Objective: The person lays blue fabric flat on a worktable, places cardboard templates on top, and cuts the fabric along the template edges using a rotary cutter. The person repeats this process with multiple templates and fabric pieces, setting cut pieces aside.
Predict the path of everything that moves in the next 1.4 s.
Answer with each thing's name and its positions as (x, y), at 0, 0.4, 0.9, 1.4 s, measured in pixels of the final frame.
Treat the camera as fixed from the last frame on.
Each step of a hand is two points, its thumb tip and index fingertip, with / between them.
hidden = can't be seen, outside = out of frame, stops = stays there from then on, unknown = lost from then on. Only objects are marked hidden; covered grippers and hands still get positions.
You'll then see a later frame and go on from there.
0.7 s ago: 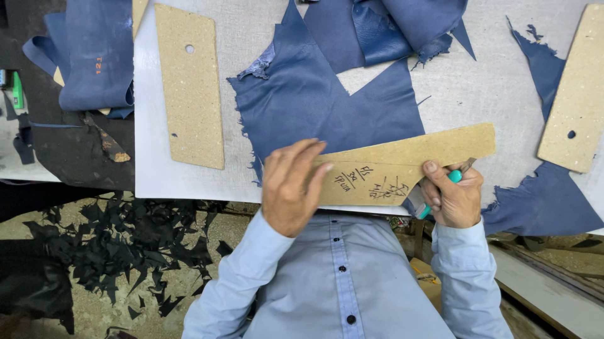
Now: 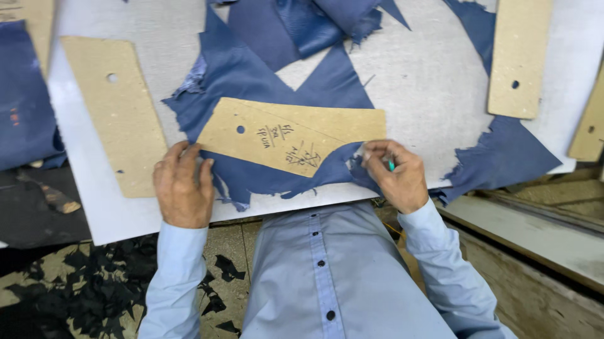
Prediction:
curved cardboard template with handwriting: (288, 134) (275, 131) (279, 126) (333, 137)
teal-handled cutter: (390, 165) (393, 159) (396, 152) (465, 148)
left hand: (207, 163)/(195, 146) (191, 154)/(186, 134) (194, 147)/(191, 132) (201, 156)/(182, 140)
right hand: (367, 155)/(365, 148) (387, 153)/(380, 126) (387, 150)/(378, 124) (436, 142)/(434, 136)

